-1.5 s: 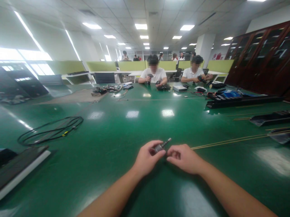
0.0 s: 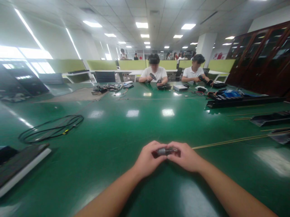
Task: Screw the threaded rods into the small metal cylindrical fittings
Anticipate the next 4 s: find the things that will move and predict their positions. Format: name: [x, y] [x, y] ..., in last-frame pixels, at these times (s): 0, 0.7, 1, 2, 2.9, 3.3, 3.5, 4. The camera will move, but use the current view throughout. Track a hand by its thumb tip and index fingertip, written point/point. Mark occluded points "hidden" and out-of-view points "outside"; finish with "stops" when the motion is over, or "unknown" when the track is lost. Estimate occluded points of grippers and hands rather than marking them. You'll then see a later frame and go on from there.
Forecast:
left hand: [167, 157]/[169, 148] [167, 156]/[167, 147] [166, 156]/[165, 148] [165, 156]/[165, 147] [164, 154]/[164, 146] [163, 154]/[163, 145] stops
right hand: [169, 157]/[166, 152] [169, 156]/[166, 153] [169, 155]/[166, 153] [169, 154]/[166, 153] [170, 153]/[168, 153] stops

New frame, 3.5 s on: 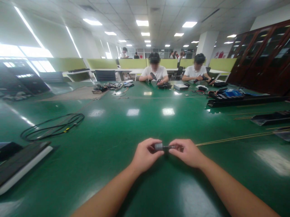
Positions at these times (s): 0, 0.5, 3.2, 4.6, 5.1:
metal cylindrical fitting with threaded shaft: [160, 147] [159, 146] [11, 208] [11, 208] [58, 177]
left hand: [163, 152]/[163, 144] [162, 151]/[161, 143] [142, 181]/[148, 165] unknown
right hand: [170, 151]/[168, 150] [170, 149]/[169, 149] [170, 156]/[170, 154] [169, 163]/[168, 159] [169, 163]/[167, 158]

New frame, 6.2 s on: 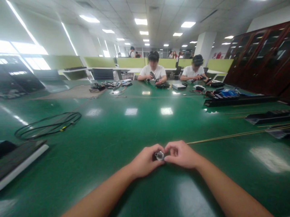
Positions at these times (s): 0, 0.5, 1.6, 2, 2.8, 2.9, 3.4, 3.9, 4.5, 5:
metal cylindrical fitting with threaded shaft: [159, 156] [158, 153] [157, 150] stops
left hand: [164, 163]/[165, 157] [166, 162]/[164, 155] [161, 158]/[162, 147] [160, 158]/[159, 148] stops
right hand: [165, 161]/[165, 156] [164, 165]/[164, 158] [167, 154]/[164, 147] [166, 154]/[161, 149] [161, 155]/[160, 153] [161, 154]/[160, 153] [162, 154]/[160, 153] stops

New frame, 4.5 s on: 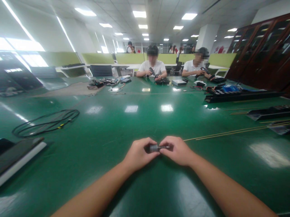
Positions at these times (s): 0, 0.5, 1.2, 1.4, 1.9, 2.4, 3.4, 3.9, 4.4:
metal cylindrical fitting with threaded shaft: [155, 148] [155, 148] [154, 147] [153, 146] [152, 145] [152, 144] [98, 144] [76, 158] [29, 187]
left hand: [159, 153]/[157, 147] [158, 152]/[157, 146] [157, 151]/[156, 145] [156, 151]/[155, 145] [155, 150]/[154, 144] [155, 148]/[154, 142] [107, 144]/[105, 140] unknown
right hand: [162, 150]/[160, 149] [163, 150]/[160, 148] [164, 148]/[163, 147] [165, 148]/[164, 147] [166, 146]/[165, 146] [166, 146]/[165, 145] [167, 142]/[167, 141] stops

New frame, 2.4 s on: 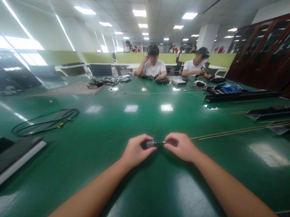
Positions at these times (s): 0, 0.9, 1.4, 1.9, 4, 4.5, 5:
metal cylindrical fitting with threaded shaft: [152, 143] [98, 143] [75, 157] [29, 186] [29, 186] [73, 162] [95, 149]
left hand: [155, 148]/[153, 142] [107, 144]/[104, 139] unknown

